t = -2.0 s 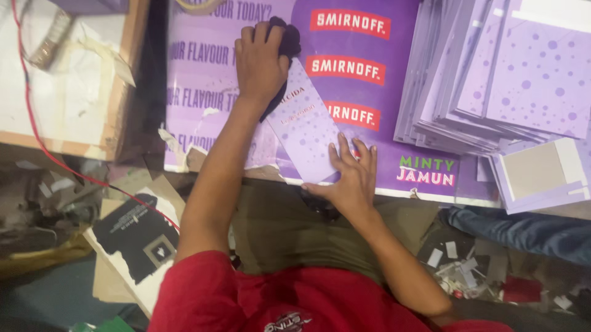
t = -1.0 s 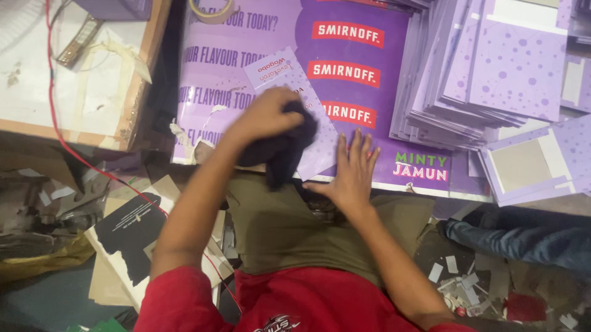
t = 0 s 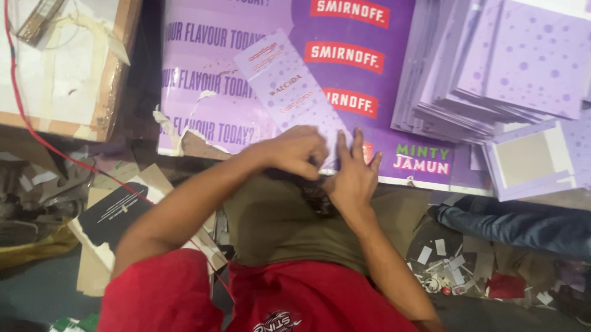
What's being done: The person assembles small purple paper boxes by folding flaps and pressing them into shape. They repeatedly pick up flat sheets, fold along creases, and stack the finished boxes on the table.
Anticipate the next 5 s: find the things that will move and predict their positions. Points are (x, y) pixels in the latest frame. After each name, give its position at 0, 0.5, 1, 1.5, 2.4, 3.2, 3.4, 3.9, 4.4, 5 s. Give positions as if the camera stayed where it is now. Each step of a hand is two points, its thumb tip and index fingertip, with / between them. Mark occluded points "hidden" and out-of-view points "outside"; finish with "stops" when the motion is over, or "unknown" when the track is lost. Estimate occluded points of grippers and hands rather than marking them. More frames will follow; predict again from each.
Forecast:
black cloth: (307, 180) (177, 111) (231, 77) (231, 77) (231, 77) (231, 77) (231, 77) (232, 107) (69, 180) (303, 130)
purple dotted box sheet with white panel: (291, 100) (309, 96) (324, 114) (320, 111) (337, 126) (270, 47) (270, 24) (280, 9) (245, 62) (226, 69)
left hand: (311, 179)/(306, 170) (128, 80)/(151, 73) (293, 83)/(266, 50) (284, 71)/(288, 59) (321, 139)/(328, 121) outside outside (224, 112)/(217, 81) (140, 165)/(100, 148) (291, 123)/(290, 88)
right hand: (316, 178)/(345, 130) (364, 139)/(358, 137) (366, 149)/(363, 143) (305, 137)/(305, 112) (309, 142)/(310, 117) (313, 143)/(318, 114) (310, 146)/(316, 115) (312, 66)/(336, 56) (248, 128)/(252, 117) (388, 107)/(411, 95)

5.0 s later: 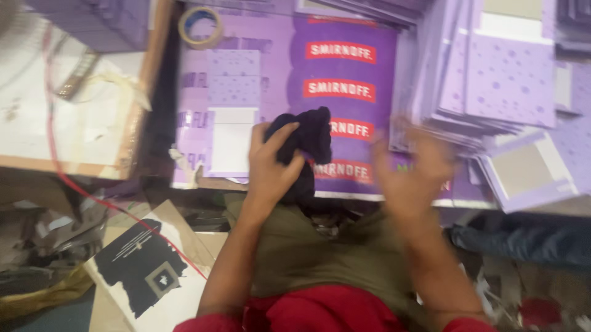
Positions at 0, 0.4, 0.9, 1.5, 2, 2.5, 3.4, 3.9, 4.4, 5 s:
black cloth: (303, 148) (328, 148) (325, 143) (324, 142) (324, 143) (324, 143) (320, 148) (321, 149) (271, 136) (342, 110)
purple dotted box sheet with grey panel: (511, 44) (510, 56) (554, 72) (533, 55) (566, 56) (589, 53) outside outside (342, 131) (340, 132)
purple dotted box sheet with grey panel: hidden hidden hidden hidden (544, 61) (554, 58) (543, 28) (529, 62) stops
purple dotted box sheet with grey panel: hidden hidden hidden hidden (520, 64) (516, 61) (506, 69) hidden hidden hidden
left hand: (296, 153)/(294, 124) (315, 150)/(314, 124) (313, 149)/(313, 124) (313, 148)/(312, 122) (312, 149)/(312, 123) (313, 148)/(312, 122) (313, 149)/(312, 124) (312, 149)/(311, 125) (265, 165)/(251, 136) (325, 114)/(328, 96)
right hand: (379, 135)/(397, 123) (474, 101)/(527, 69) (560, 84)/(552, 66) (520, 82)/(578, 49) (547, 83)/outside (565, 88)/outside (567, 86)/outside outside (410, 142)/(354, 139) (376, 161)/(361, 156)

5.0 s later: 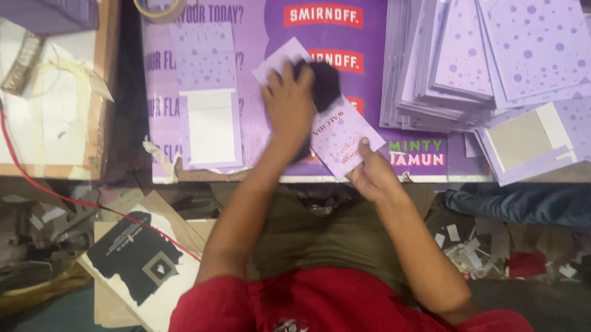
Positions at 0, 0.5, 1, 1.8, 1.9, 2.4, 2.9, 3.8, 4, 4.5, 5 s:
black cloth: (320, 88) (357, 138) (307, 165) (304, 188) (304, 188) (304, 188) (304, 188) (290, 186) (272, 165) (175, 123) (175, 123)
purple dotted box sheet with grey panel: (321, 111) (306, 107) (328, 110) (323, 99) (322, 97) (336, 159) (344, 148) (359, 158) (348, 159) (320, 156) (337, 164)
left hand: (304, 90)/(306, 69) (345, 153)/(352, 139) (300, 135)/(299, 123) (336, 133)/(329, 107) (334, 126)/(322, 102) (352, 174)/(378, 108) (323, 102)/(327, 89) (299, 169)/(313, 141) (263, 151)/(273, 136) (303, 147)/(279, 97) (319, 142)/(318, 129)
right hand: (363, 138)/(348, 132) (360, 139)/(349, 132) (363, 168)/(351, 148) (366, 164)/(346, 148) (367, 166)/(349, 149) (374, 198)/(379, 195) (373, 162)/(388, 123) (383, 163)/(383, 136) (369, 153)/(372, 123) (330, 156)/(324, 145) (328, 166)/(325, 152)

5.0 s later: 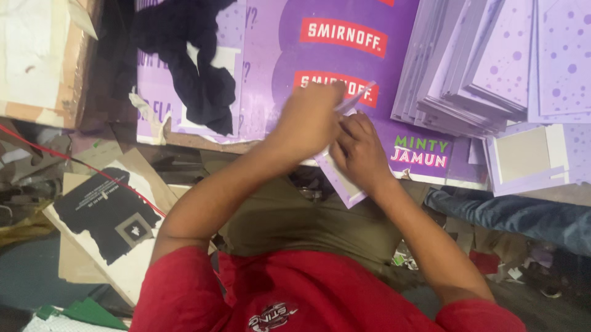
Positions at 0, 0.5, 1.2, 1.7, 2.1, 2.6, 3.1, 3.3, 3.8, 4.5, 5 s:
purple dotted box sheet with grey panel: (344, 143) (329, 132) (334, 129) (330, 122) (332, 129) (349, 150) (335, 132) (335, 130) (334, 131) (329, 132) (329, 129)
left hand: (330, 117)/(331, 103) (303, 90)/(289, 77) (309, 91)/(296, 84) (304, 124)/(292, 102) (304, 128)/(299, 126) (311, 148)/(309, 148) (300, 112)/(290, 78) (299, 107)/(289, 86) (279, 92)/(262, 70) (280, 88)/(271, 75) (281, 88)/(270, 75)
right hand: (334, 145)/(333, 129) (323, 158)/(314, 140) (319, 162)/(313, 142) (328, 145)/(323, 128) (336, 134)/(337, 115) (332, 137)/(338, 122) (348, 125)/(346, 109) (341, 129)/(336, 108) (306, 127)/(299, 106) (324, 92)/(324, 76) (298, 117)/(295, 104)

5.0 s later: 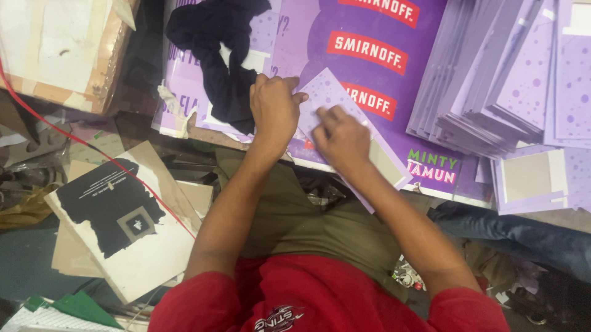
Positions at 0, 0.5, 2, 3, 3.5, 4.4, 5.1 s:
black cloth: (214, 53) (214, 53) (214, 53) (214, 53) (214, 53) (122, 25) (51, 179)
purple dotted box sheet with grey panel: (347, 138) (347, 140) (345, 141) (343, 143) (338, 146) (310, 124) (220, 32)
left hand: (305, 95)/(295, 81) (301, 94)/(294, 80) (311, 114)/(298, 89) (305, 105)/(304, 100) (305, 114)/(302, 111) (73, 3)/outside outside
right hand: (319, 124)/(317, 111) (301, 153)/(298, 133) (328, 126)/(334, 103) (337, 114)/(338, 88) (336, 112)/(341, 91) (330, 62)/(329, 51) outside

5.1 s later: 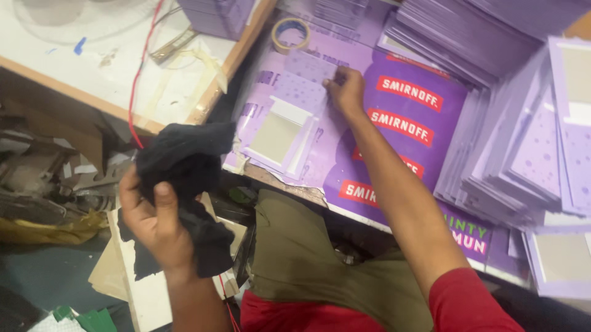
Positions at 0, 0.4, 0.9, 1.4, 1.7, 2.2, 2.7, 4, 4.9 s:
black cloth: (185, 189) (234, 181) (273, 161) (162, 104) (173, 91) (180, 100) stops
purple dotted box sheet with grey panel: (574, 115) (574, 115) (574, 115) (574, 115) (574, 115) outside (581, 125) (374, 200) (390, 184)
left hand: (164, 183)/(146, 164) (219, 176)/(204, 155) (277, 151)/(265, 131) (151, 92)/(143, 86) (200, 86)/(170, 71) (365, 127)/(362, 112) (354, 128)/(351, 117) (335, 219)/(324, 180) (368, 171)/(371, 154)
right hand: (327, 82)/(331, 79) (325, 80)/(328, 80) (336, 96)/(355, 71) (348, 154)/(359, 133) (347, 163)/(354, 147) (561, 175)/outside (556, 163)/(583, 166) (379, 204)/(385, 174) (390, 172)/(392, 164)

